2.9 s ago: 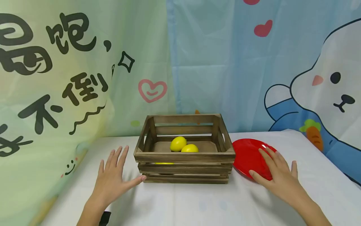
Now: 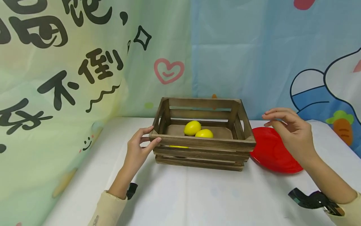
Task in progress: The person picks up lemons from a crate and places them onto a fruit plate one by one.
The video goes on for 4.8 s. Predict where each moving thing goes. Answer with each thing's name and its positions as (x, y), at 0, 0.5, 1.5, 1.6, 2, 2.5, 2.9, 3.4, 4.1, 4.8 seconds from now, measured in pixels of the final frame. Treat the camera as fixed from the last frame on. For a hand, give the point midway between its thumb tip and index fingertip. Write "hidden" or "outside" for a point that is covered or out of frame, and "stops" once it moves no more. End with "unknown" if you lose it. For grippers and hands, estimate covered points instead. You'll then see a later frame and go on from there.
right hand: (271, 119) (256, 108) (227, 86) (224, 85) (208, 85) (196, 96) (191, 103) (189, 112) (193, 123) (194, 129)

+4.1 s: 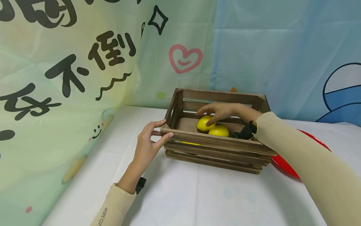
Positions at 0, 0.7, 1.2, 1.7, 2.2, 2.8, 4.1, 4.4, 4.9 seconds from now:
yellow lemon: (206, 123) (207, 126) (208, 126) (211, 122) (209, 114) (207, 109) (260, 83) (277, 87) (290, 108)
right hand: (207, 120) (208, 125) (208, 126) (209, 122) (208, 116) (206, 110) (255, 84) (272, 87) (287, 106)

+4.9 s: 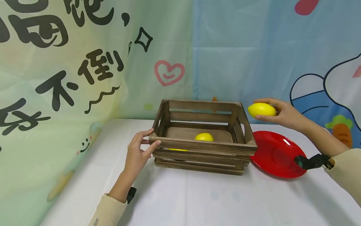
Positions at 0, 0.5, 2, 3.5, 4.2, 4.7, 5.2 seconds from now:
yellow lemon: (262, 111) (262, 127) (266, 139) (263, 137) stops
right hand: (260, 110) (261, 125) (269, 133) (256, 115) (235, 110) (210, 114) (193, 109)

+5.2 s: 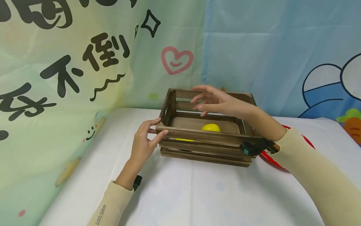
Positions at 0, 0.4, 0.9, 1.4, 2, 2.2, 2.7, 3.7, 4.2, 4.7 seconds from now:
yellow lemon: (184, 140) (184, 140) (184, 140) (184, 140) (184, 140) (184, 140) (184, 140) (184, 140) (192, 142) (195, 142)
right hand: (203, 99) (195, 105) (194, 108) (192, 104) (188, 119) (187, 123) (186, 125) (191, 133) (189, 137) (200, 140)

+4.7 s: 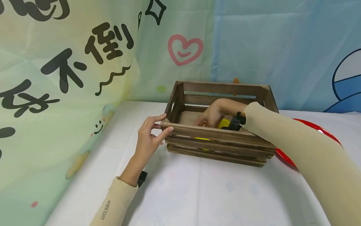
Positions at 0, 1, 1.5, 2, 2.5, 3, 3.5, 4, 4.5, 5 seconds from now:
yellow lemon: (203, 139) (203, 124) (200, 118) (198, 112) (194, 99) (199, 86) (214, 84) (241, 90) (274, 105) (307, 114)
right hand: (208, 137) (205, 127) (200, 124) (198, 118) (193, 103) (195, 90) (208, 86) (232, 87) (261, 99) (293, 107)

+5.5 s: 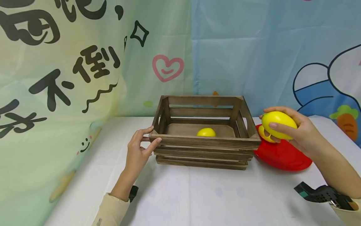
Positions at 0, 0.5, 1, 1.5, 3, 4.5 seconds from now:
yellow lemon: (279, 125) (289, 136) (298, 139) (293, 144) (287, 145) (287, 145)
right hand: (271, 119) (283, 127) (294, 130) (289, 136) (295, 131) (262, 105)

